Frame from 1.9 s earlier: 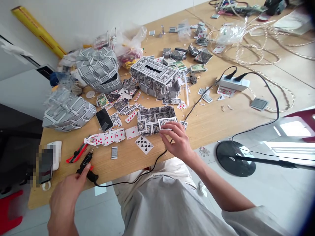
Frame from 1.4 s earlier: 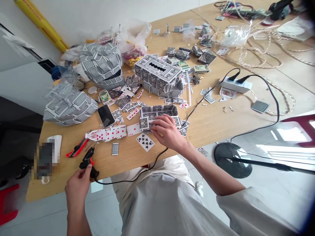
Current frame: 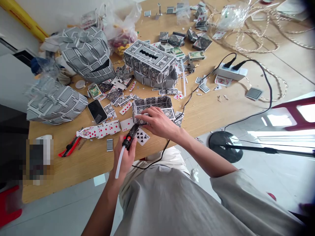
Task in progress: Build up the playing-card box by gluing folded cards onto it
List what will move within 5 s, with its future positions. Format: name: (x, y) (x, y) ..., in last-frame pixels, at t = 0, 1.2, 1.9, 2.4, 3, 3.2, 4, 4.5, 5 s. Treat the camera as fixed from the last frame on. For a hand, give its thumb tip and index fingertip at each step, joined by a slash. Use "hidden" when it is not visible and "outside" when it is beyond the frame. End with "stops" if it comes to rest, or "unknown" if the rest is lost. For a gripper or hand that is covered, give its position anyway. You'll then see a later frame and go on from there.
black hot glue gun with orange trigger: (130, 138) (131, 137) (112, 151) (85, 166) (81, 167) (81, 165) (78, 163) stops
eight of clubs playing card: (142, 136) (142, 136) (142, 136) (142, 136) (142, 136) (142, 136) (141, 145) (141, 146) (138, 149)
left hand: (135, 139)/(131, 140) (136, 139)/(132, 140) (120, 151)/(119, 150) (90, 165)/(91, 163) (87, 166)/(87, 176) (86, 165)/(86, 178) (135, 155)/(137, 146) (137, 155)/(140, 148) (132, 152)/(135, 150)
right hand: (143, 125)/(134, 118) (143, 124)/(137, 118) (140, 121)/(136, 111) (139, 123)/(136, 113) (139, 121)/(136, 112) (141, 118)/(137, 109) (143, 159)/(141, 156) (146, 155)/(142, 157) (143, 153)/(141, 155)

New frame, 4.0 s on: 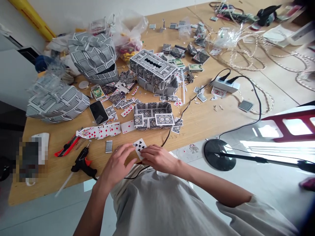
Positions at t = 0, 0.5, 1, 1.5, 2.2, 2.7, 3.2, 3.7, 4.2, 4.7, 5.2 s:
eight of clubs playing card: (140, 148) (141, 149) (137, 151) (137, 150) (142, 139) (144, 119) stops
left hand: (135, 157)/(137, 149) (136, 157)/(140, 151) (132, 154)/(135, 153) (130, 153)/(133, 152) (136, 135)/(137, 135) (141, 114)/(140, 114) (141, 115)/(141, 116) (141, 115)/(141, 116) (140, 115)/(140, 116) (137, 124)/(139, 121) (137, 128)/(137, 123)
right hand: (142, 162)/(140, 159) (145, 157)/(142, 159) (144, 156)/(141, 157) (144, 153)/(141, 155) (149, 139)/(145, 134) (145, 122)/(143, 113) (145, 128)/(140, 117) (145, 128)/(141, 117) (143, 124)/(140, 116) (143, 123)/(141, 119) (143, 125)/(137, 117)

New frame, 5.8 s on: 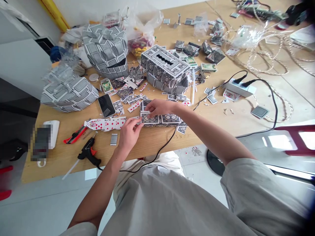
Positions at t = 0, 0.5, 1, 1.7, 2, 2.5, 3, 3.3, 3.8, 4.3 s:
black hot glue gun with orange trigger: (88, 151) (88, 151) (88, 151) (86, 151) (87, 149) (88, 153) (95, 151) (103, 143) (96, 148) (98, 159)
eight of clubs playing card: (150, 118) (149, 118) (149, 118) (149, 118) (149, 119) (149, 118) (150, 117) (151, 117) (137, 135) (135, 138)
left hand: (143, 123)/(143, 120) (142, 123)/(143, 120) (138, 126)/(137, 119) (93, 155)/(90, 168) (96, 152)/(92, 160) (100, 159)/(97, 158) (106, 158)/(105, 155) (111, 146)/(115, 147) (106, 150)/(112, 151) (110, 160)/(114, 164)
right hand: (147, 118)/(145, 115) (148, 119)/(146, 116) (148, 119)/(146, 117) (147, 119)/(146, 117) (147, 119)/(146, 116) (147, 119)/(146, 116) (148, 117)/(145, 113) (149, 116)/(148, 110) (147, 133)/(141, 138) (145, 140)/(138, 143)

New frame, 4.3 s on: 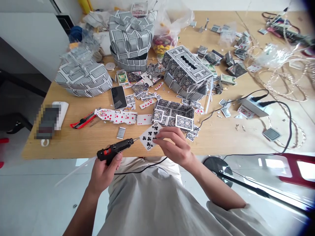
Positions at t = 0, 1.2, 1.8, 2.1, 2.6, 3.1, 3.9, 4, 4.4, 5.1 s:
black hot glue gun with orange trigger: (113, 151) (117, 152) (122, 156) (124, 156) (127, 155) (105, 150) (97, 143) (96, 143) (100, 142) (100, 142)
eight of clubs playing card: (150, 136) (152, 135) (152, 135) (152, 135) (152, 137) (157, 135) (160, 136) (161, 138) (151, 135) (154, 121)
left hand: (120, 153)/(121, 158) (122, 156)/(120, 164) (128, 161)/(125, 168) (130, 160)/(128, 167) (132, 160)/(128, 169) (110, 152)/(115, 153) (97, 144)/(94, 158) (97, 145)/(93, 158) (147, 140)/(145, 139) (151, 118)/(149, 118)
right hand: (159, 140)/(153, 142) (160, 139)/(154, 141) (161, 138)/(154, 140) (160, 141)/(153, 142) (159, 144)/(154, 144) (167, 137)/(162, 139) (168, 138)/(170, 137) (169, 138)/(171, 136) (162, 142)/(165, 139) (169, 140)/(167, 140)

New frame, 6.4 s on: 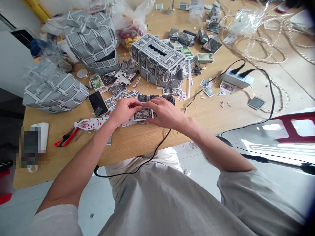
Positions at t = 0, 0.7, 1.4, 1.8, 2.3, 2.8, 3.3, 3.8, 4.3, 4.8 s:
left hand: (145, 107)/(143, 106) (136, 117)/(135, 115) (135, 120)/(137, 114) (135, 120)/(137, 114) (135, 118)/(137, 115) (135, 117)/(137, 113) (135, 117)/(136, 113) (134, 117)/(137, 114) (135, 117)/(137, 115) (138, 119)/(138, 114)

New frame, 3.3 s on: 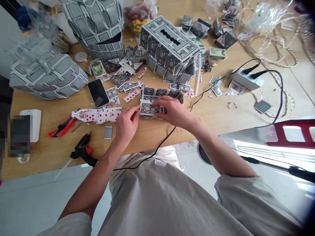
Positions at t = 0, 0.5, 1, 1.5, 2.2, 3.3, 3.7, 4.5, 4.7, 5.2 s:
black hot glue gun with orange trigger: (82, 149) (82, 149) (82, 149) (82, 149) (82, 149) (79, 151) (80, 156) (115, 122) (117, 122) hidden
eight of clubs playing card: (150, 109) (149, 109) (149, 109) (151, 109) (150, 108) (150, 117) stops
left hand: (140, 111)/(141, 106) (139, 111)/(142, 108) (140, 111)/(141, 108) (143, 113)/(143, 108) (145, 115)/(145, 110) (91, 151)/(85, 165) (90, 162)/(87, 158) (118, 125)/(118, 125) (120, 125)/(120, 125) unknown
right hand: (153, 115)/(150, 107) (153, 115)/(148, 108) (153, 114)/(148, 107) (155, 108)/(153, 102) (154, 116)/(153, 111) (149, 122)/(149, 116) (139, 123)/(144, 118) (142, 117)/(140, 115) stops

